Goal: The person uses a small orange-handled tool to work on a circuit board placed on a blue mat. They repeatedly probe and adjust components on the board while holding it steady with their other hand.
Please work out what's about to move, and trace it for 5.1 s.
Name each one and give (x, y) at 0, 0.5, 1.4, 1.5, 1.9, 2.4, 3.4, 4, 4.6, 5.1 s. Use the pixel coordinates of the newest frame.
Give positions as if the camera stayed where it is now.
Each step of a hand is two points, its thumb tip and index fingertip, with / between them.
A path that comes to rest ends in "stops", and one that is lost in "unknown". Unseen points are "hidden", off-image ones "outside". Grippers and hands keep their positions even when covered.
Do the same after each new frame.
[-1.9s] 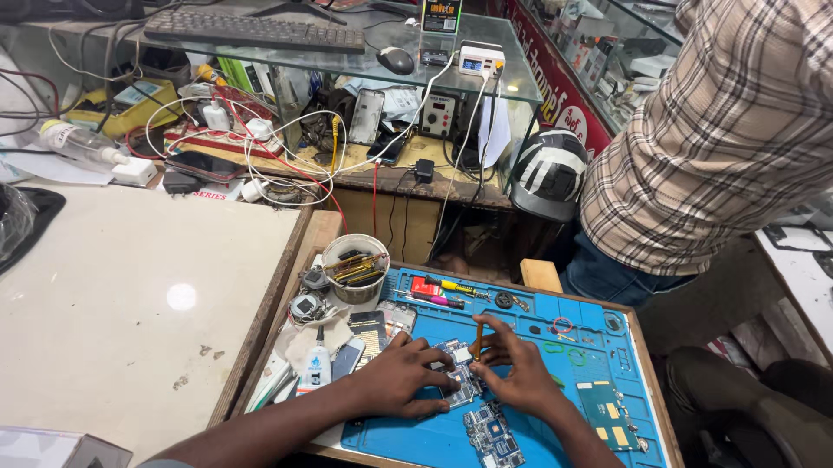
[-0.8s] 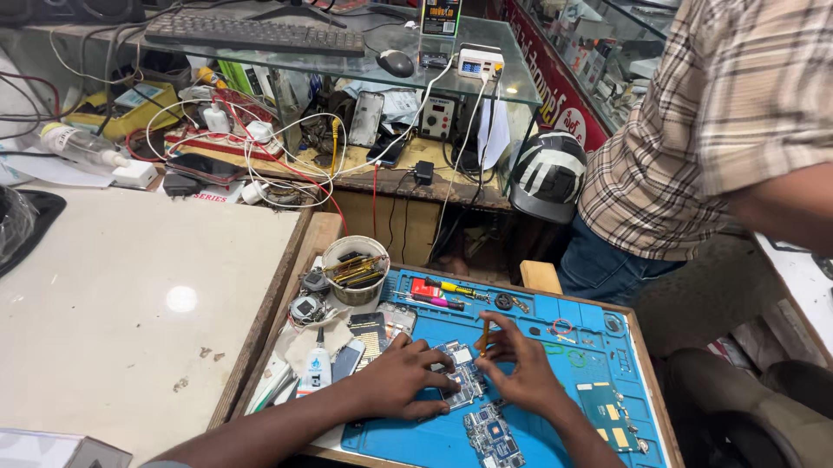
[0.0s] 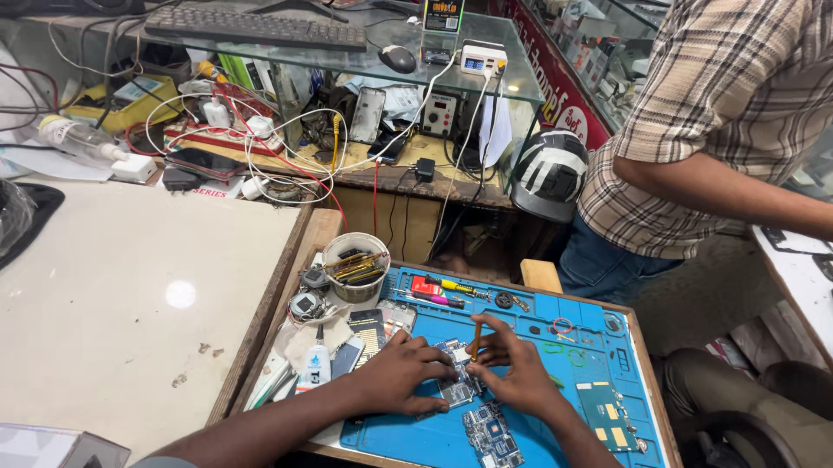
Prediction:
small orange-handled screwdriver: (476, 341) (491, 330) (476, 345) (476, 345) (470, 348) (472, 348) (465, 355) (467, 355) (480, 349) (476, 350)
right hand: (471, 366)/(476, 314) (478, 358)/(488, 306) (468, 366)/(480, 323) (466, 369)/(478, 326) (467, 373)/(471, 327) (465, 379)/(471, 329) (466, 378)/(469, 338) (467, 380)/(469, 336) (474, 372)/(479, 327) (472, 372)/(476, 327)

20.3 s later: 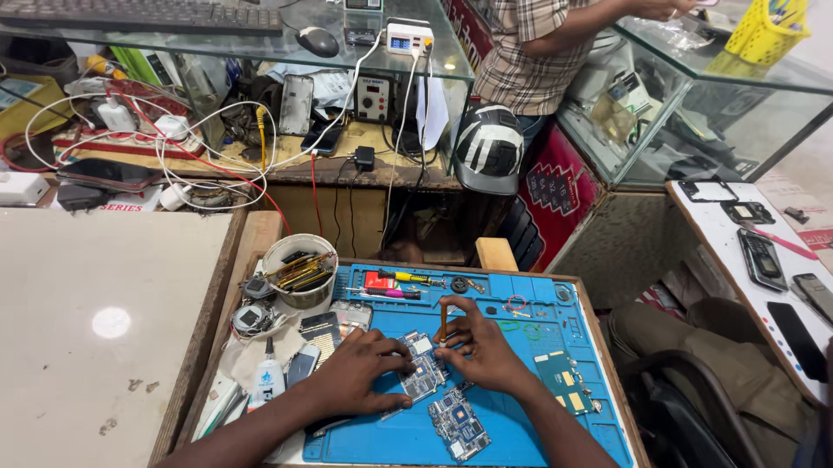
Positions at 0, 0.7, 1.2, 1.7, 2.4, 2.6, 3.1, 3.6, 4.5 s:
small orange-handled screwdriver: (442, 324) (431, 328) (434, 327) (450, 314) (436, 327) (427, 336) (426, 341) (422, 344) (420, 346)
left hand: (407, 407)/(407, 373) (405, 408)/(404, 375) (404, 411)/(406, 377) (405, 411)/(405, 376) (399, 412)/(401, 365) (395, 412)/(397, 357) stops
right hand: (437, 354)/(441, 301) (428, 359)/(433, 304) (427, 358)/(433, 303) (435, 343)/(451, 286) (431, 349)/(436, 302) (427, 356)/(426, 318) (422, 362)/(428, 323) (420, 367)/(423, 327) (418, 368)/(419, 325)

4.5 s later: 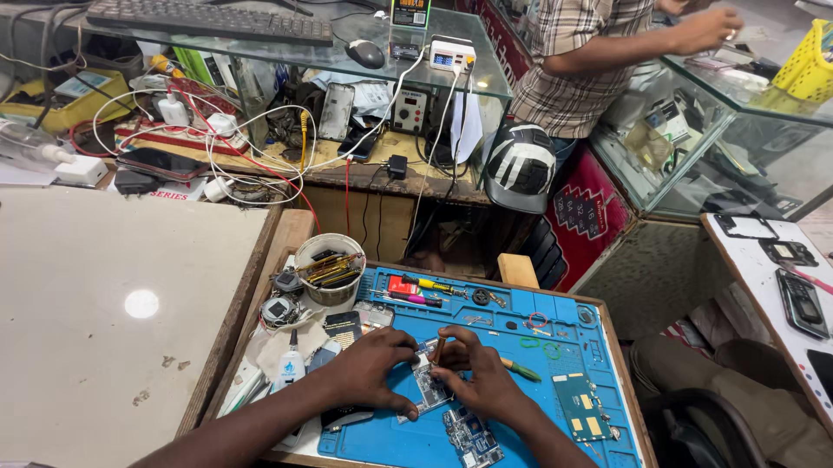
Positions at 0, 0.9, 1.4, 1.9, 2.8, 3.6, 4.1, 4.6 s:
small orange-handled screwdriver: (439, 352) (431, 360) (434, 360) (432, 363) (428, 366) stops
right hand: (436, 374)/(440, 331) (433, 384)/(435, 339) (433, 385)/(437, 342) (431, 386)/(439, 347) (425, 388)/(429, 348) stops

